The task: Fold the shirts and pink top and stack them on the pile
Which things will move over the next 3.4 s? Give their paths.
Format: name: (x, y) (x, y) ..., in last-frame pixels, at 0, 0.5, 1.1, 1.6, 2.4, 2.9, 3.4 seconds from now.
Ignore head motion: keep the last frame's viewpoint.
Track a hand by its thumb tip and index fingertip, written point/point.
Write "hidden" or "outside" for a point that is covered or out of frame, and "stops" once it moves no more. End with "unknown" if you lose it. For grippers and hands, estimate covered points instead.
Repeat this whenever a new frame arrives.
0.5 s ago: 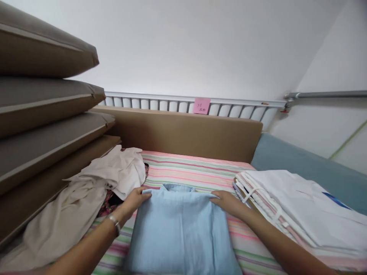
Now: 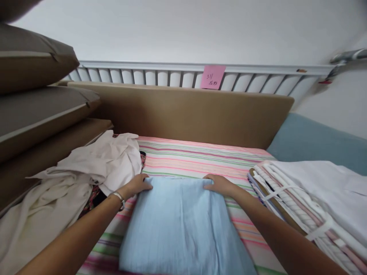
light blue shirt: (181, 225) (183, 222) (188, 269) outside outside (181, 264) (179, 257)
left hand: (152, 186)/(151, 180) (147, 181)/(148, 179) outside outside/(116, 259) (134, 250)/(139, 231) (156, 263)/(157, 236) unknown
right hand: (204, 186)/(202, 181) (201, 179)/(202, 179) outside outside/(269, 274) outside/(250, 259) outside/(215, 256) outside

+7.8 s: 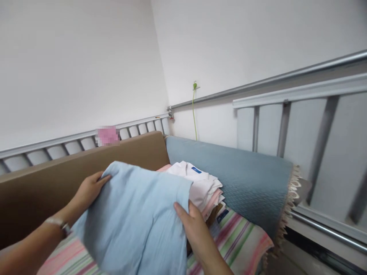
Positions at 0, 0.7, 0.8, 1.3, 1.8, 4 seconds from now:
light blue shirt: (138, 220) (190, 193) (189, 192) (188, 192) (188, 190) (193, 186)
left hand: (119, 167)/(118, 167) (175, 171)/(174, 168) (162, 178)/(161, 173) (153, 181)/(153, 186) (158, 165)/(155, 162) (155, 173)/(151, 168)
right hand: (174, 202)/(172, 192) (207, 186)/(209, 184) (207, 185)/(208, 184) (203, 190)/(204, 186) (205, 186)/(206, 183) (202, 184)/(210, 180)

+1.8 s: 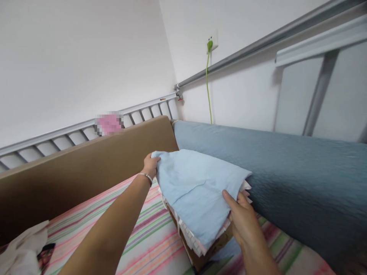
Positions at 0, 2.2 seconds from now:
light blue shirt: (198, 189) (205, 185)
left hand: (160, 156)/(158, 152) (157, 165)/(153, 159)
right hand: (223, 189)/(223, 181) (218, 185)/(231, 178)

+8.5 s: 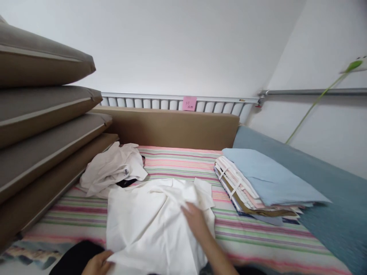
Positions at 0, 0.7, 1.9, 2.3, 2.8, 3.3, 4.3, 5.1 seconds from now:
white long-sleeved shirt: (158, 225) (155, 226) (175, 210) (178, 207) (173, 212) (181, 177) (183, 175) (175, 193)
left hand: (115, 256)/(116, 259) (108, 244)/(113, 247) (166, 177)/(165, 172) (174, 177)/(170, 179) (148, 177)/(144, 178) (127, 116)/(126, 120) unknown
right hand: (183, 212)/(182, 209) (175, 235)/(174, 235) (210, 217)/(209, 219) (210, 216)/(209, 218) (207, 208)/(205, 208) (233, 127)/(231, 128) (266, 118)/(258, 125) unknown

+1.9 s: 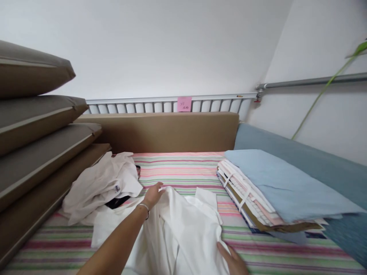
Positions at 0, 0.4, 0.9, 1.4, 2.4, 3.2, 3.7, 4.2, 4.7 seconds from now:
white long-sleeved shirt: (175, 233) (179, 229) (171, 242) (173, 207) (174, 210) (172, 217) (171, 219) (171, 223) (169, 226)
left hand: (162, 190)/(162, 184) (172, 189)/(168, 192) (139, 197)/(134, 198) (99, 128)/(99, 133) unknown
right hand: (218, 241)/(216, 241) (218, 239)/(216, 240) (213, 235)/(210, 230) (238, 133)/(234, 133) (297, 121)/(277, 129) unknown

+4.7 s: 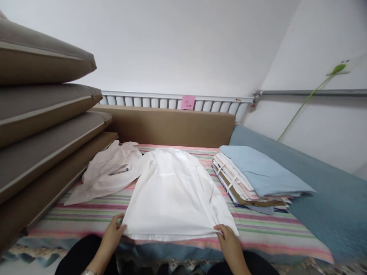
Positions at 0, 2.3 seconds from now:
white long-sleeved shirt: (172, 197) (167, 185)
left hand: (125, 223)/(125, 215) (136, 175)/(144, 167)
right hand: (219, 231)/(214, 229) (195, 209)/(191, 199)

